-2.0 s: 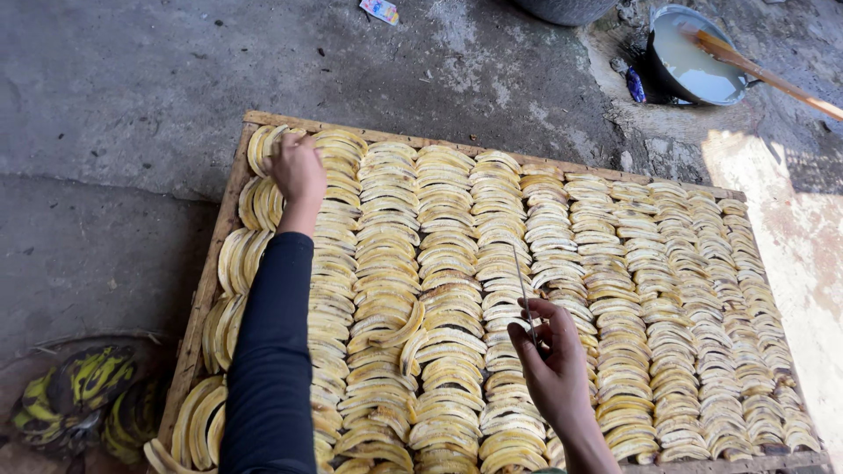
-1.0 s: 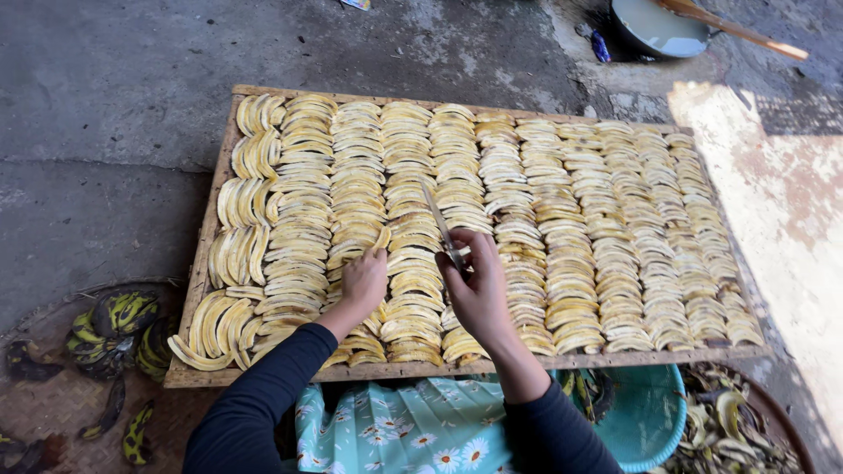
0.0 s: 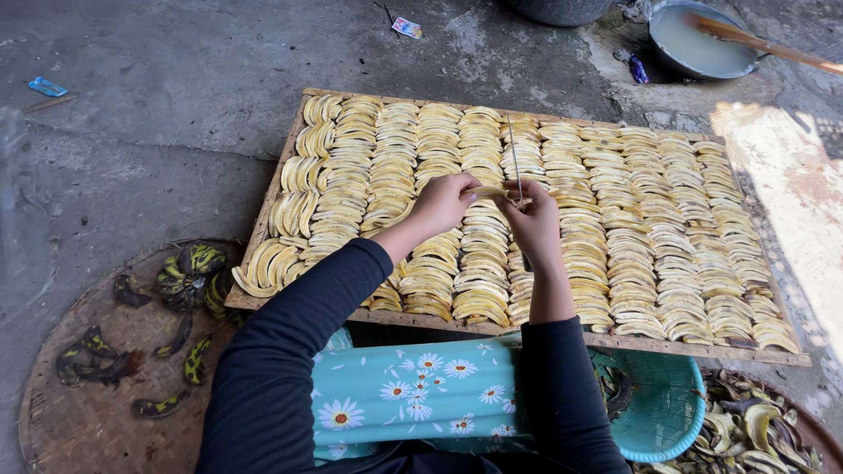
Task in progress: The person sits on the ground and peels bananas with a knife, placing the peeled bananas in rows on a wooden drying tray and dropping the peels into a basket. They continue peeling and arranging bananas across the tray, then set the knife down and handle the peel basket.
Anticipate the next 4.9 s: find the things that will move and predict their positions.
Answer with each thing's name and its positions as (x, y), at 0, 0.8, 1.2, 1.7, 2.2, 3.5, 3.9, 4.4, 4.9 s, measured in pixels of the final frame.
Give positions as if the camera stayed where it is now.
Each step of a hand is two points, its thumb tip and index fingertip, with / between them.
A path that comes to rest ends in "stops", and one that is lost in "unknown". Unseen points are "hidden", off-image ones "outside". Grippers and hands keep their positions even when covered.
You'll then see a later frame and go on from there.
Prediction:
kitchen knife: (516, 182) (512, 180) (495, 179) (487, 180) (461, 181) (458, 180) (459, 177) (479, 190) (452, 208)
peeled banana slice: (487, 192) (431, 201) (436, 205) (435, 206) hidden hidden hidden hidden hidden
peeled banana slice: (402, 216) (402, 216) (402, 216) (402, 216) (402, 216) (400, 207) (395, 209) (415, 152) (406, 192)
left hand: (475, 197)/(476, 188) (436, 211)/(438, 215) (444, 224)/(447, 220) (440, 220)/(441, 223) (471, 257)/(455, 223) (402, 218)/(400, 213) (397, 217)/(396, 209) (431, 164)/(424, 150) (420, 205)/(421, 196)
right hand: (497, 197)/(505, 185) (506, 203)/(519, 196) (492, 204)/(505, 192) (487, 205)/(500, 191) (465, 206)/(475, 191) (461, 203)/(472, 189) (461, 201)/(473, 189) (465, 194)/(470, 181) (431, 221)/(428, 218)

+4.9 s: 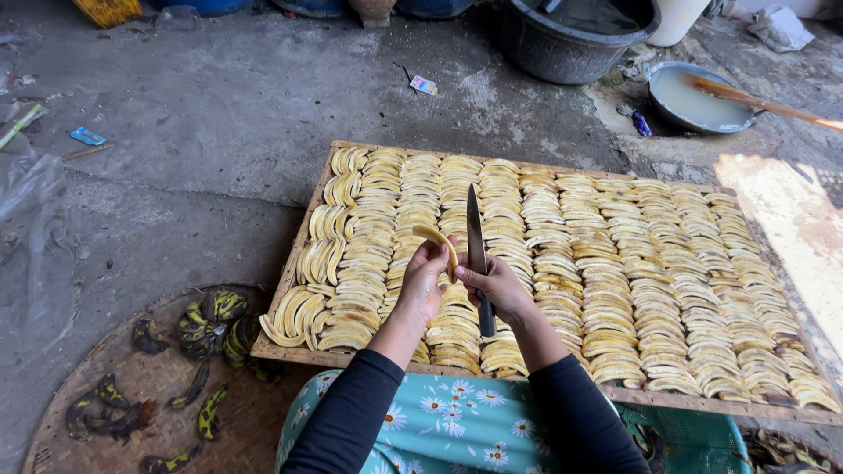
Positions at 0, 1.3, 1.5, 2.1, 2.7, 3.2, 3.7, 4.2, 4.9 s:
kitchen knife: (477, 257) (529, 231) (616, 243) (713, 289) (512, 259) (502, 257) (505, 270) (507, 290) hidden
peeled banana slice: (441, 245) (485, 264) (481, 263) (474, 254) (468, 255) (476, 273) (478, 269) (452, 248) (426, 241)
left hand: (444, 253)/(444, 244) (473, 241)/(503, 252) (459, 234)/(498, 248) (476, 250)/(476, 240) (478, 263)/(474, 256) (482, 275)/(479, 268) (478, 274)/(474, 271) (458, 252)/(457, 252) (435, 244)/(435, 243)
right hand: (457, 270)/(453, 266) (510, 242)/(513, 241) (588, 231)/(591, 231) (693, 269)/(711, 258) (485, 270)/(488, 271) (488, 276)/(493, 272) (486, 280)/(496, 279) (483, 289)/(488, 293) (481, 298)/(486, 305)

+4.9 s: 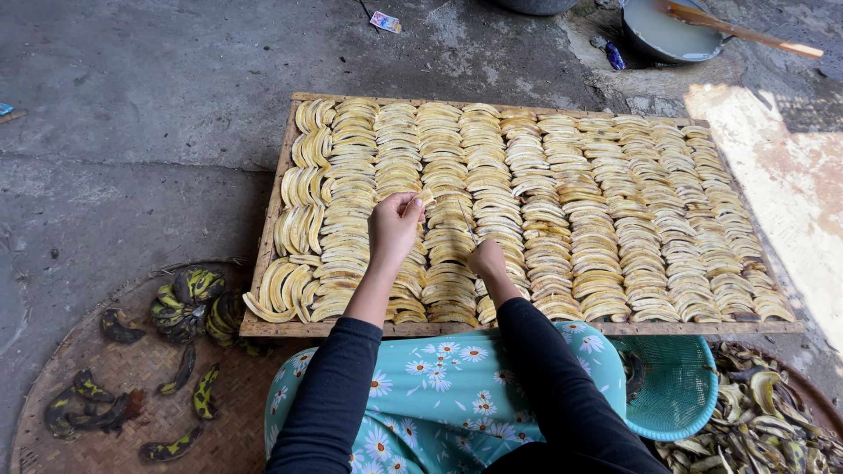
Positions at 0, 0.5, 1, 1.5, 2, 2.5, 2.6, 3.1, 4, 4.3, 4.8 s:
kitchen knife: hidden hidden hidden hidden (462, 237) (488, 208) (495, 203) (529, 201) (533, 191) (539, 191) (509, 186)
peeled banana slice: (419, 200) (421, 203) (421, 202) (427, 204) (440, 203) (442, 197) (451, 202) (413, 191) (436, 201) (390, 189) (323, 197)
left hand: (420, 201)/(420, 199) (422, 200)/(422, 198) (423, 201)/(422, 199) (432, 201)/(432, 199) (436, 208)/(442, 194) (439, 206)/(435, 193) (444, 209)/(440, 197) (418, 194)/(414, 184) (438, 204)/(439, 197) (396, 195)/(394, 184) (331, 199)/(327, 188)
right hand: (468, 252)/(474, 257) (471, 250)/(476, 255) (475, 255)/(476, 265) (471, 249)/(475, 242) (465, 243)/(474, 241) (472, 199)/(465, 205) (477, 199)/(468, 202) (509, 219)/(511, 217) (537, 215)/(547, 173) (519, 199)/(524, 167) (503, 211)/(509, 184)

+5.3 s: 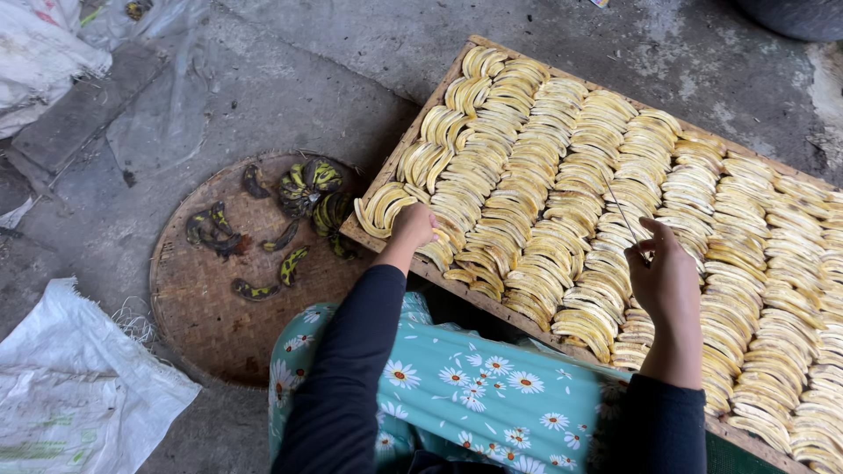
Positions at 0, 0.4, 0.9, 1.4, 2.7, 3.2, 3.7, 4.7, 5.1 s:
kitchen knife: (628, 226) (596, 210) (584, 213) (585, 218) (579, 229) (731, 298) outside outside outside
peeled banana slice: (432, 229) (413, 243) (422, 248) (430, 251) (419, 251) hidden hidden hidden hidden
left hand: (438, 239)/(435, 227) (415, 244)/(404, 234) (423, 249)/(406, 240) (426, 255)/(419, 253) (492, 245)/(495, 245) (510, 249)/(514, 246) (748, 442)/(766, 429) outside outside/(827, 433)
right hand: (631, 253)/(645, 223) (605, 242)/(614, 212) (593, 241)/(603, 213) (590, 241)/(600, 213) (589, 257)/(600, 230) (712, 304)/(732, 278) outside outside outside

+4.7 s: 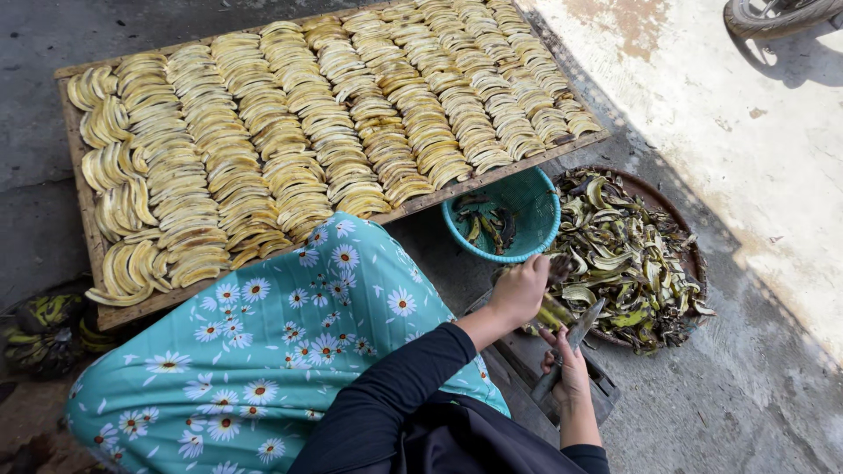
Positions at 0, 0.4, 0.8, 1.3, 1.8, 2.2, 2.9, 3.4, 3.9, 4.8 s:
kitchen knife: (569, 348) (561, 324) (548, 301) (533, 272) (186, 323) (498, 254) (533, 324) (515, 305) stops
spotted banana bunch with stalk: (547, 303) (442, 152) (28, 364) (139, 430) (125, 419) (125, 419) (125, 419) (125, 419) hidden hidden
small dark unpeeled banana: hidden (528, 323) (535, 315) (543, 268) (256, 315) (194, 427) hidden hidden hidden hidden
left hand: (542, 283)/(540, 267) (420, 166)/(383, 117) (31, 376)/outside (124, 422)/(93, 441) (267, 351)/(246, 309) (168, 420)/(172, 424) (179, 247)/(128, 221) (315, 164)/(304, 134) (233, 200)/(223, 183) (208, 227)/(203, 209)
right hand: (562, 330)/(558, 324) (548, 304)/(549, 294) (530, 329)/(534, 304) (538, 269)/(550, 269) (253, 319)/(254, 288) (527, 235)/(546, 226) (547, 354)/(555, 327) (488, 232)/(504, 217) (466, 247)/(502, 240) (485, 247)/(515, 241)

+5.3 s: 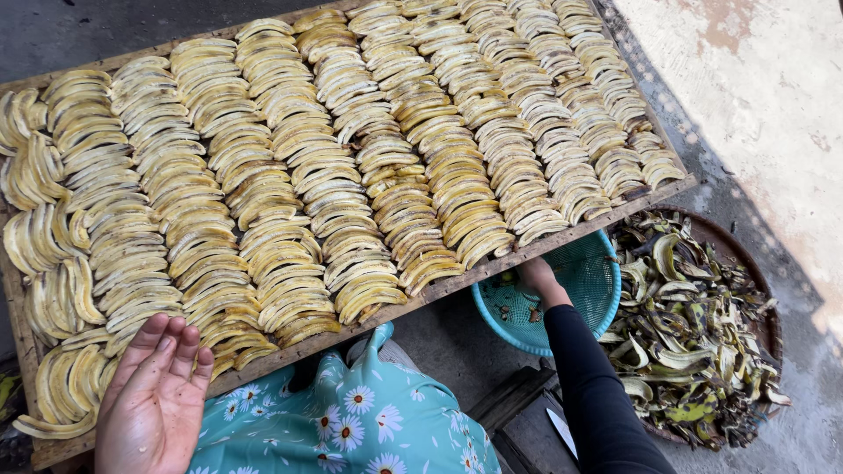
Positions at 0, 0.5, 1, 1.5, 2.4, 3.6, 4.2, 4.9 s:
handful of unpeeled bananas: (511, 276) (505, 281) (507, 295) (572, 347) (509, 336) (465, 311) (479, 329) (477, 345)
teal plastic basket: (548, 288) (548, 288) (548, 288) (536, 304) (540, 306) (539, 271) (719, 300) outside
left hand: (166, 345)/(162, 320) (161, 351)/(159, 327) (163, 346)/(157, 324) (535, 388)/(482, 297) (505, 284)/(531, 272) (450, 259)/(469, 233) (472, 277)/(482, 263) (479, 294)/(485, 290)
right hand: (517, 284)/(511, 246) (508, 301)/(497, 257) (492, 314)/(505, 280) (564, 347)/(556, 318) (503, 319)/(514, 288) (511, 314)/(507, 313) (802, 371)/(789, 351) (838, 417)/(842, 385)

